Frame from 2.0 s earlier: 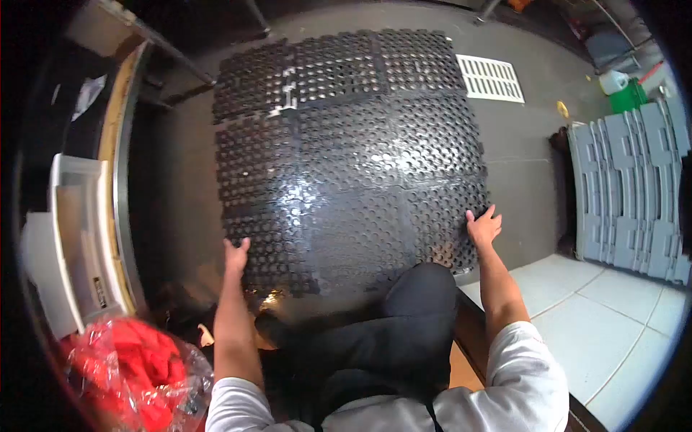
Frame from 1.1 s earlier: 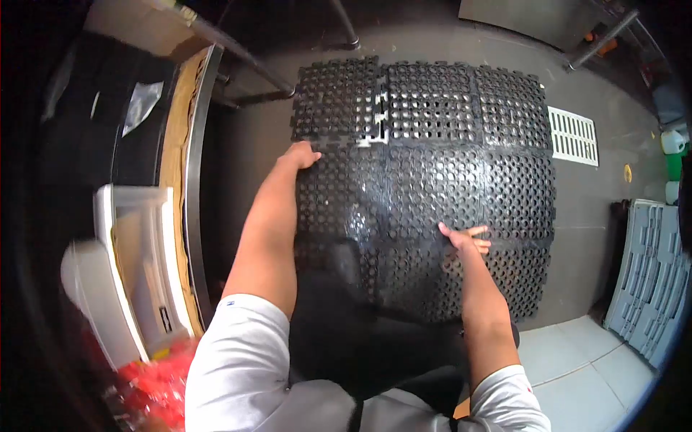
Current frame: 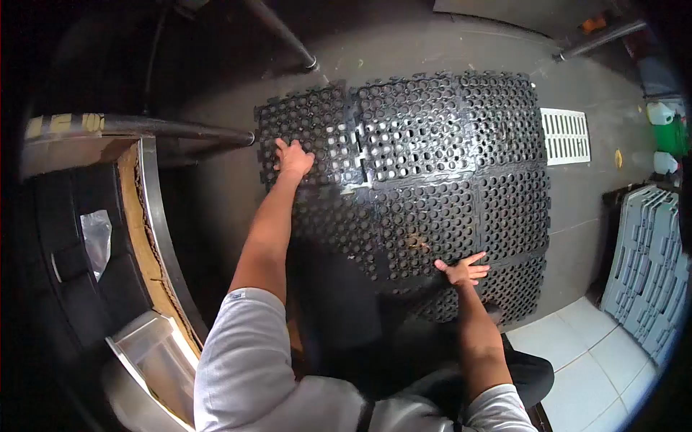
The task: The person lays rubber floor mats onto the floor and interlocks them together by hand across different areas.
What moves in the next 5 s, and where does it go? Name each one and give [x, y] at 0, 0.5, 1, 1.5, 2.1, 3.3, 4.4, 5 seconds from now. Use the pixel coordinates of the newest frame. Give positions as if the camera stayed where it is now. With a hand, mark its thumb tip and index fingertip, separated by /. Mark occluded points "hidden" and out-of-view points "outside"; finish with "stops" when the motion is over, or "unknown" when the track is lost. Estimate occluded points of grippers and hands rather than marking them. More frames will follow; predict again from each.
black perforated rubber mat tile: [307, 135] [308, 144] [312, 142] [314, 145] [314, 150] [315, 148] stops
left hand: [310, 156]/[296, 144] [315, 169]/[301, 159] [316, 165]/[303, 155] [317, 165]/[304, 154] [360, 197]/[343, 148] [348, 201]/[342, 153] [341, 172]/[345, 140] [345, 169]/[345, 141]

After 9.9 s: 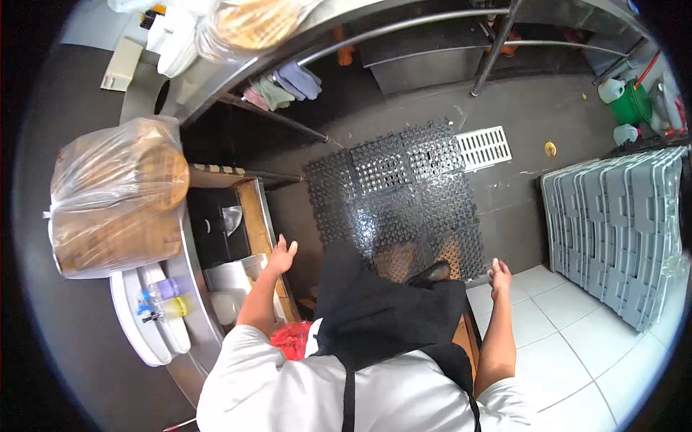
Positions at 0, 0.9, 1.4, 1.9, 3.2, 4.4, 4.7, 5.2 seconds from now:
left hand: [295, 242]/[279, 235] [269, 150]/[269, 155] [264, 163]/[261, 165] [255, 163]/[256, 169] [268, 157]/[267, 161] [302, 152]/[293, 151] [428, 50]/[425, 44] [572, 21]/[572, 23]
right hand: [493, 257]/[498, 258] [392, 309]/[398, 312] [443, 275]/[444, 279] [455, 250]/[463, 255] [433, 290]/[430, 293] [494, 272]/[491, 276] [503, 241]/[504, 248] [549, 205]/[547, 219]

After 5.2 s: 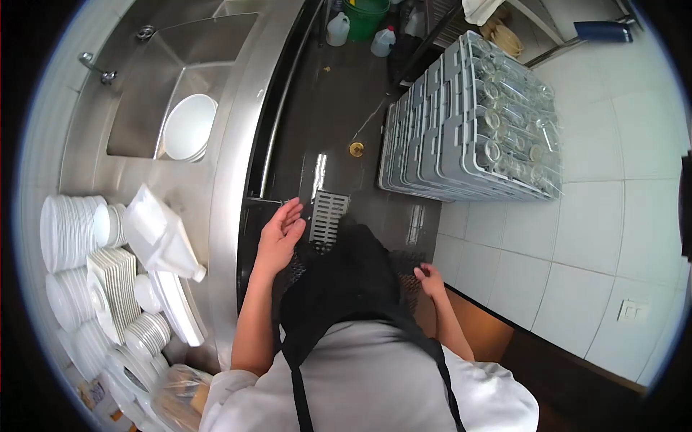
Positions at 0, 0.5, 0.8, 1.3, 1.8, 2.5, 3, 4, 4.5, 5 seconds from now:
black perforated rubber mat tile: hidden hidden hidden [408, 58] [408, 58] [406, 53] [403, 51] [374, 42] [357, 61] [306, 71]
left hand: [303, 222]/[296, 200] [327, 88]/[314, 81] [344, 55]/[333, 54] [353, 58]/[341, 60] [333, 81]/[328, 80] [347, 83]/[348, 78] [344, 80]/[346, 74] [337, 76]/[336, 71] [340, 78]/[340, 72] [339, 70]/[340, 63]
right hand: [415, 269]/[422, 266] [351, 127]/[356, 130] [355, 101]/[360, 104] [363, 69]/[366, 73] [353, 57]/[358, 55] [403, 68]/[398, 72] [399, 63]/[396, 64] [368, 58]/[367, 58] [375, 70]/[380, 70] [314, 81]/[317, 82]

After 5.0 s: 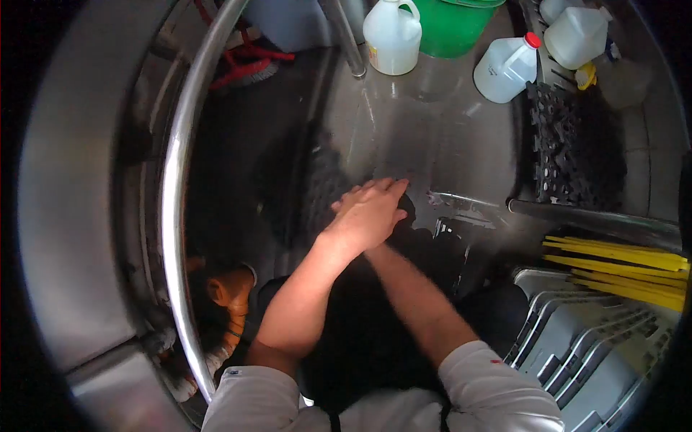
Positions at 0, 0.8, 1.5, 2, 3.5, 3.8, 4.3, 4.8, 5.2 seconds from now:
black perforated rubber mat tile: [308, 192] [363, 143] [363, 143] [363, 143] [352, 143] [350, 143] [350, 143] [354, 144] [357, 144]
black perforated rubber mat tile: [568, 146] [568, 146] [568, 131] [571, 126] [444, 140] [443, 139] [447, 144] [448, 146] [445, 150]
left hand: [398, 213]/[401, 182] [407, 216]/[408, 180] [406, 226]/[406, 191] [405, 199]/[390, 169] [390, 195]/[369, 151] [384, 196]/[367, 148] [378, 200]/[374, 157] unknown
right hand: [342, 198]/[350, 191] [408, 161]/[423, 155] [571, 129]/[555, 124] [550, 117]/[546, 128] [404, 184]/[415, 150] [406, 180]/[417, 147] [408, 180]/[420, 149] [406, 173]/[424, 143] [402, 174]/[414, 148]

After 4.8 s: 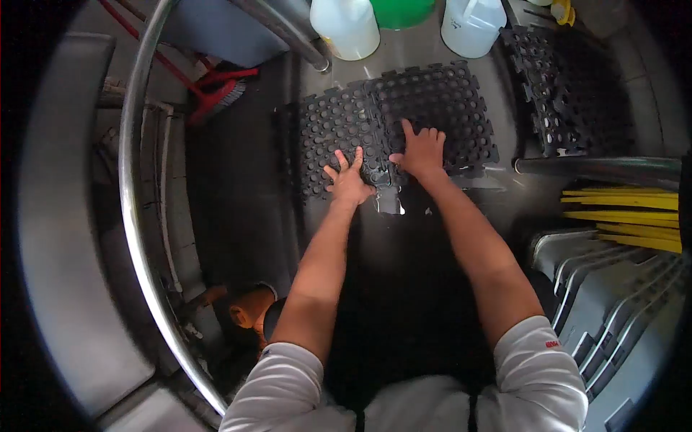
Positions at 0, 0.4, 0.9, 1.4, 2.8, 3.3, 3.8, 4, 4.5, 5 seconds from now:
black perforated rubber mat tile: [562, 92] [562, 92] [562, 92] [559, 85] [349, 163] [336, 217] [338, 225] [342, 232] stops
right hand: [394, 159]/[405, 122] [391, 160]/[397, 129] [409, 114]/[433, 101] [578, 100]/[556, 100] [341, 237]/[349, 232] [369, 251]/[385, 245] [371, 232]/[390, 224] [373, 241]/[396, 231] stops

